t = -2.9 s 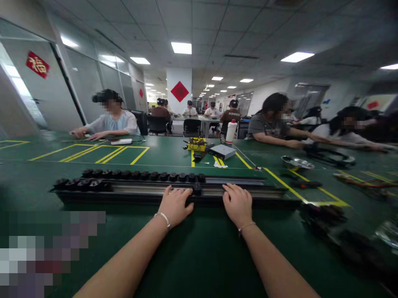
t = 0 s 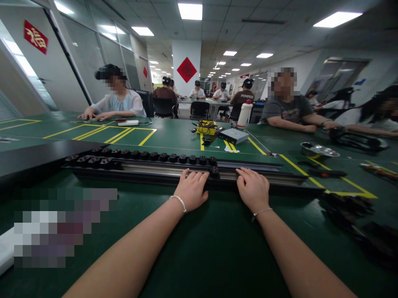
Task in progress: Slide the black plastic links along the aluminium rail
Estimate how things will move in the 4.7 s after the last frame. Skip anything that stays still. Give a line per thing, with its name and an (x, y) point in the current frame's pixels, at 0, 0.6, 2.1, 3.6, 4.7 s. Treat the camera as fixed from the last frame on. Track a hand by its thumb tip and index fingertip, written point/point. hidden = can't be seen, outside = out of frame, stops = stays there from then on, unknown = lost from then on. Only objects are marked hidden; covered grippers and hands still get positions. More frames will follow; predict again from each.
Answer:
right hand: (242, 177)/(236, 170) (242, 177)/(236, 170) (220, 191)/(214, 177) stops

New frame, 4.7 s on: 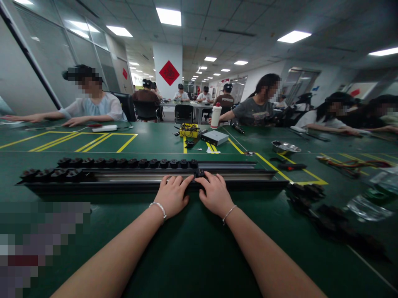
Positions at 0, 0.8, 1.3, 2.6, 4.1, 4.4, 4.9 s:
left hand: (187, 195)/(194, 177) (187, 196)/(194, 177) (187, 196)/(194, 177) (186, 194)/(193, 179) (187, 192)/(189, 182) stops

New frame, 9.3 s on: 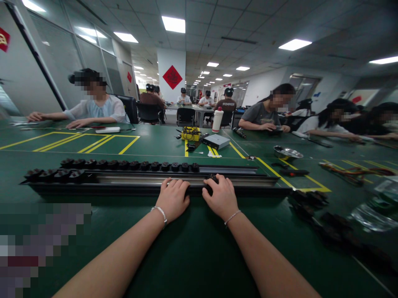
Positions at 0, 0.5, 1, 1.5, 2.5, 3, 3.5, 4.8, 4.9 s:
right hand: (205, 189)/(205, 181) (211, 181)/(212, 174) (211, 181)/(212, 175) (212, 182)/(213, 175) (213, 182)/(213, 175) (214, 181)/(214, 176) stops

